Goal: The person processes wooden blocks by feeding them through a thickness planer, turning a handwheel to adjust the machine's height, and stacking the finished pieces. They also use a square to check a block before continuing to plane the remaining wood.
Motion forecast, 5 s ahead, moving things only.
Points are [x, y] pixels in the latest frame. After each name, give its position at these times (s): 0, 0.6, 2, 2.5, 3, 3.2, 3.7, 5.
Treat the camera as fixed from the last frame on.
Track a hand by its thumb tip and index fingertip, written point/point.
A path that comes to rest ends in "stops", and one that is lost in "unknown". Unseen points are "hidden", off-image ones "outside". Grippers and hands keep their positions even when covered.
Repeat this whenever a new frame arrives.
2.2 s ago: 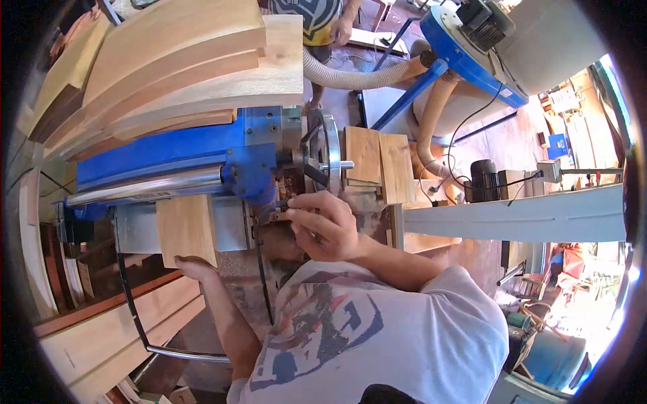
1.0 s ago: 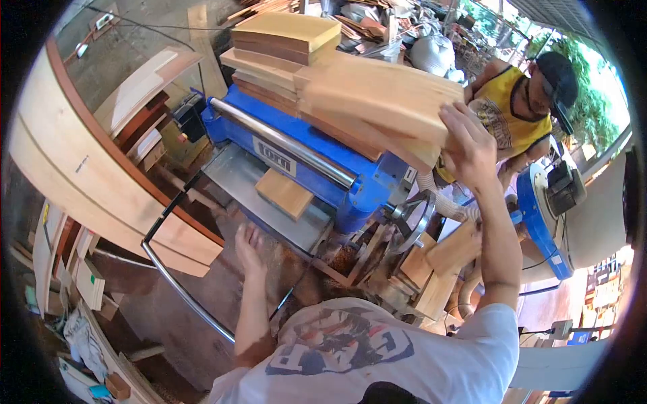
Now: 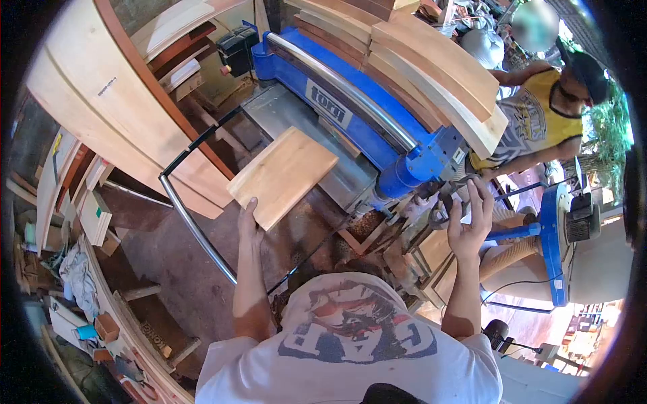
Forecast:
light wooden board with small knots: [283, 177] [306, 152] [316, 140] [323, 137] [343, 138] [343, 138] [343, 138] hidden
orange-tan wooden board: [435, 59] [435, 59] [435, 59] [447, 70] [448, 86] [427, 91] [276, 196] [309, 148]
left hand: [256, 199]/[253, 192] [284, 158]/[278, 159] [290, 142]/[275, 157] [307, 143]/[284, 150] [450, 131]/[439, 119] [424, 124]/[412, 112] [246, 252]/[240, 228] [287, 155]/[260, 161]
right hand: [461, 201]/[471, 181] [494, 183]/[505, 167] [481, 88]/[486, 90] [500, 83]/[507, 74] [480, 129]/[489, 117] [470, 170]/[472, 150] [450, 238]/[452, 227] [413, 229]/[413, 223]

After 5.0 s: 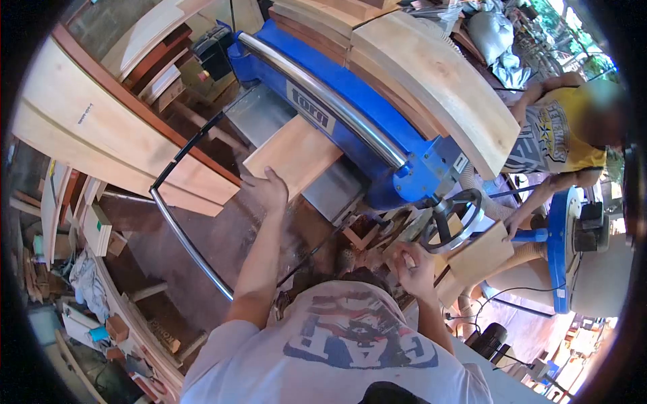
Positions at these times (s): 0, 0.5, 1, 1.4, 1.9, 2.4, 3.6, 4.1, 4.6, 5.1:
orange-tan wooden board: [293, 157] [296, 151] [301, 147] [307, 142] [301, 144] [301, 144] hidden hidden hidden hidden
long pale board with a knot: [440, 86] [440, 86] [440, 86] [446, 88] [455, 199] [255, 231] [289, 168] [299, 155] [310, 145] [320, 142]
left hand: [267, 168]/[240, 175] [276, 156]/[251, 163] [287, 144]/[260, 152] [291, 138]/[265, 153] [261, 189]/[295, 183] [215, 258]/[218, 252] [245, 190]/[240, 189] [252, 183]/[252, 185] [260, 171]/[254, 179] [277, 156]/[268, 168]
right hand: [399, 255]/[400, 248] [389, 245]/[389, 235] [510, 168]/[526, 158] [500, 136]/[489, 131] [536, 250]/[528, 215] [340, 197]/[339, 194] [383, 256]/[381, 246] [380, 258]/[381, 249] [376, 254]/[377, 244] [461, 142]/[469, 135]

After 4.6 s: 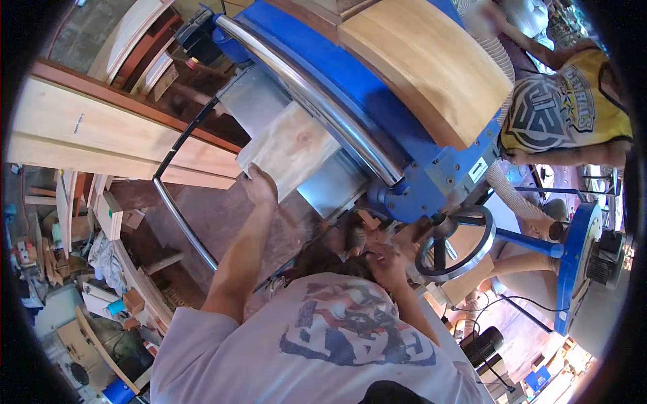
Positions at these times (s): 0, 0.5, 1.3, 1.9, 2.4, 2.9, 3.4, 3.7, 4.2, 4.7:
long pale board with a knot: [290, 148] [271, 176] [181, 266] [181, 266] hidden hidden hidden hidden hidden hidden
golden wooden board: [430, 66] [430, 66] [463, 118] [251, 243] [252, 293] [268, 187] [292, 150] [294, 145] [299, 135] [311, 134]
left hand: [251, 164]/[249, 169] [265, 152]/[261, 160] [232, 233]/[245, 223] [221, 263]/[217, 242] [232, 316]/[225, 322] [239, 204]/[239, 196] [267, 160]/[243, 165] [272, 145]/[246, 152] [287, 130]/[260, 134] [283, 138]/[264, 147]
right hand: [370, 258]/[373, 247] [471, 180]/[488, 160] [511, 191]/[511, 169] [319, 263]/[326, 222] [284, 207]/[281, 181] [334, 260]/[350, 231] [359, 258]/[371, 229] [344, 245]/[348, 215] [365, 229]/[369, 194] [455, 91]/[489, 68]

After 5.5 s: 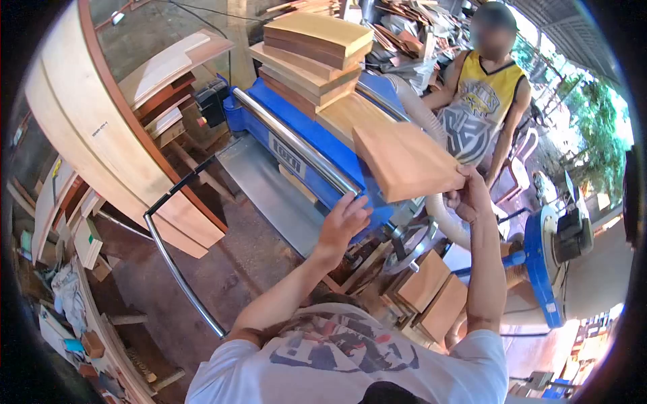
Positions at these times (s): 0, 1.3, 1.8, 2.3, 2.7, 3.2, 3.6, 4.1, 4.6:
pinkish wooden board: [406, 160] [266, 202] [237, 207] [232, 211] [273, 219] [280, 193] [285, 191] [294, 186] [294, 186]
honey-colored grained board: [349, 113] [349, 113] [349, 113] [349, 113] [349, 113] [349, 113] [349, 113] [349, 113] [395, 149]
left hand: [359, 210]/[354, 193] [234, 209]/[234, 207] [210, 188]/[204, 185] [191, 205]/[189, 203] [234, 223]/[233, 222] [259, 184]/[239, 190] [267, 181]/[247, 186] [275, 215]/[252, 213] [260, 245]/[248, 238]
right hand: [460, 166]/[448, 172] [313, 282]/[315, 274] [336, 275]/[338, 268] [338, 278]/[340, 269] [345, 276]/[348, 267] [339, 277]/[339, 266] [373, 155]/[395, 120] [386, 163]/[413, 132] [428, 161]/[423, 164]

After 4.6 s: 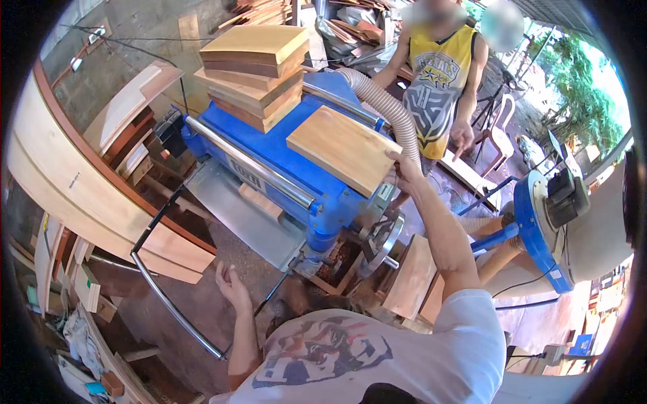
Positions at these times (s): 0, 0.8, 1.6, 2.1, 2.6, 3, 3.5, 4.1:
honey-colored grained board: [344, 148] [255, 267] [234, 242] [245, 210] [250, 207] [249, 208] [249, 208] hidden
left hand: [231, 267]/[221, 262] [195, 280]/[206, 265] [202, 249]/[212, 250] [230, 207]/[207, 209] [239, 201]/[217, 205] [227, 291]/[206, 294] [212, 326]/[196, 326] [213, 318]/[199, 314]
right hand: [387, 152]/[384, 155] [263, 244]/[272, 220] [294, 286]/[279, 276] [284, 281]/[275, 271] [277, 182]/[283, 162] [256, 78]/[277, 40] [257, 37]/[292, 24] [286, 41]/[293, 45]

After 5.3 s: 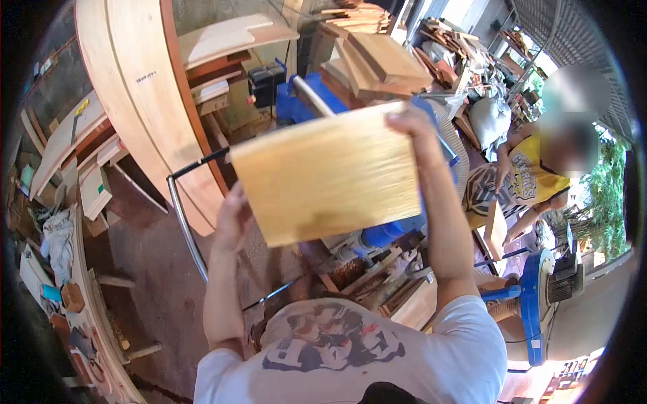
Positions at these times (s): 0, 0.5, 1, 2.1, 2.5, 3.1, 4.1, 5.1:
yellow wooden board: [326, 175] [294, 210] [318, 184] [332, 177] [332, 177] hidden hidden hidden
streaked light wooden board: [389, 61] [389, 61] [389, 61] [392, 60] [403, 108] [308, 227] [309, 194] [321, 178]
left hand: [237, 197]/[253, 183] [272, 212]/[268, 215] [299, 181]/[276, 177] [274, 248]/[255, 246] [260, 213]/[267, 208] [251, 235]/[241, 230] [292, 195]/[280, 204] [310, 179]/[286, 184]
right hand: [389, 118]/[381, 114] [365, 227]/[364, 223] [361, 255]/[363, 249] [400, 66]/[404, 76] [449, 129]/[439, 120] [366, 214]/[363, 186] [365, 257]/[368, 248] [411, 149]/[413, 148]

